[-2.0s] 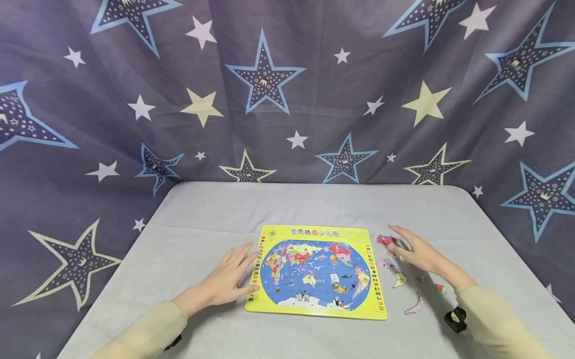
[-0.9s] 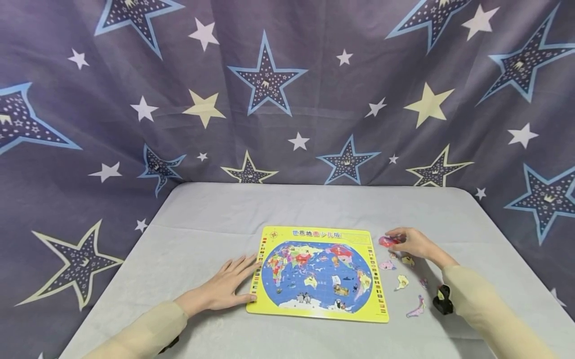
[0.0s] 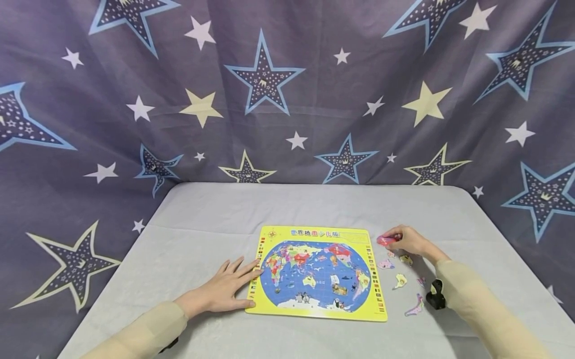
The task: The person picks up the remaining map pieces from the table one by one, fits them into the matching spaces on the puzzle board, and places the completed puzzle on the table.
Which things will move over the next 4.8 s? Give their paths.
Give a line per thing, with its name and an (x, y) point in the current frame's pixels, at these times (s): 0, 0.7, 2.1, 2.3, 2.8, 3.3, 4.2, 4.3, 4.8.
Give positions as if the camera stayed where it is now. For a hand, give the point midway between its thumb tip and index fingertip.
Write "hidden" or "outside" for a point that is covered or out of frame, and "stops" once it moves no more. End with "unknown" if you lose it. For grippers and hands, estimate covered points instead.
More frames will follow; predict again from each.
red map puzzle piece: (386, 240) (387, 241) (367, 234) (362, 236) (349, 243) (342, 248) stops
right hand: (378, 242) (383, 239) (365, 231) (359, 233) (346, 240) (340, 244) (335, 248) stops

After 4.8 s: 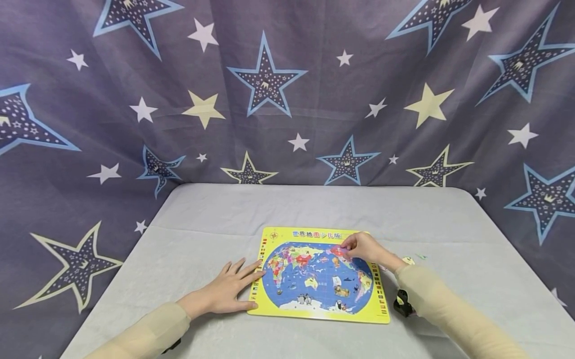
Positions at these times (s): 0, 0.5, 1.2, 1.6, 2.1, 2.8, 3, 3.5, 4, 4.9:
right hand: (336, 250) (336, 250) (350, 249) (362, 250) (374, 260) (378, 265) stops

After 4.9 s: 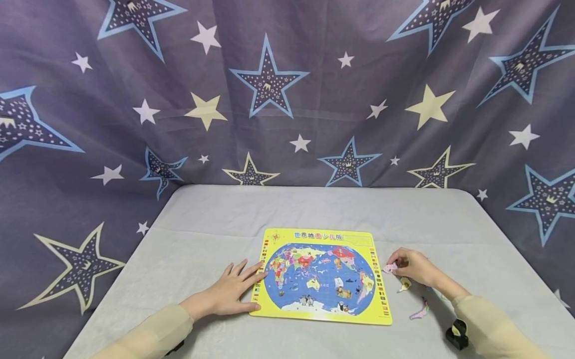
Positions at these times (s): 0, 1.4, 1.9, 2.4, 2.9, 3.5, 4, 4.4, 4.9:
pale pink map puzzle piece: (391, 267) (369, 260) (360, 258) (352, 259) (349, 259) stops
right hand: (384, 267) (364, 257) (355, 256) (349, 256) (346, 256) (343, 257) stops

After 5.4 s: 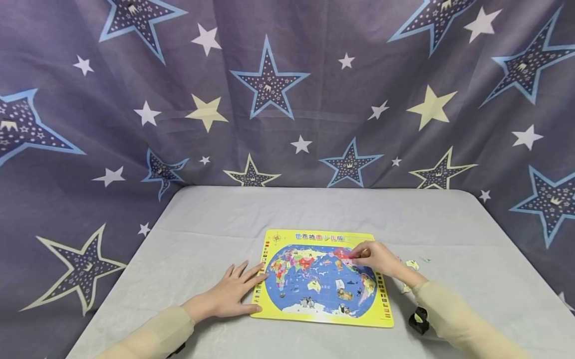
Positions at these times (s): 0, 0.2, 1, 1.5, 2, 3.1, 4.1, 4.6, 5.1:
right hand: (346, 258) (353, 256) (374, 257) (391, 257) (410, 257) (419, 259) stops

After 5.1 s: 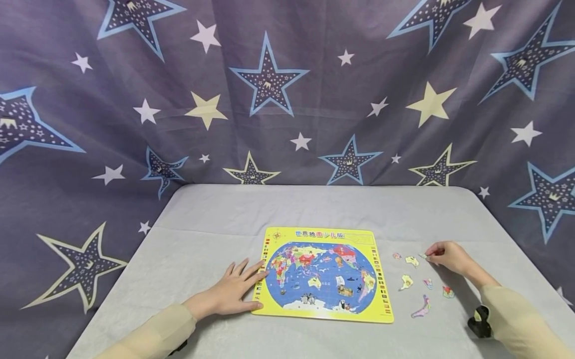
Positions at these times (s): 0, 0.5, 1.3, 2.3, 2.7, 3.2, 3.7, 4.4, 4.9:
small green map puzzle piece: (424, 256) (423, 257) (403, 254) (374, 256) (361, 261) (354, 263) stops
right hand: (420, 257) (419, 257) (400, 253) (368, 255) (357, 259) (350, 261) stops

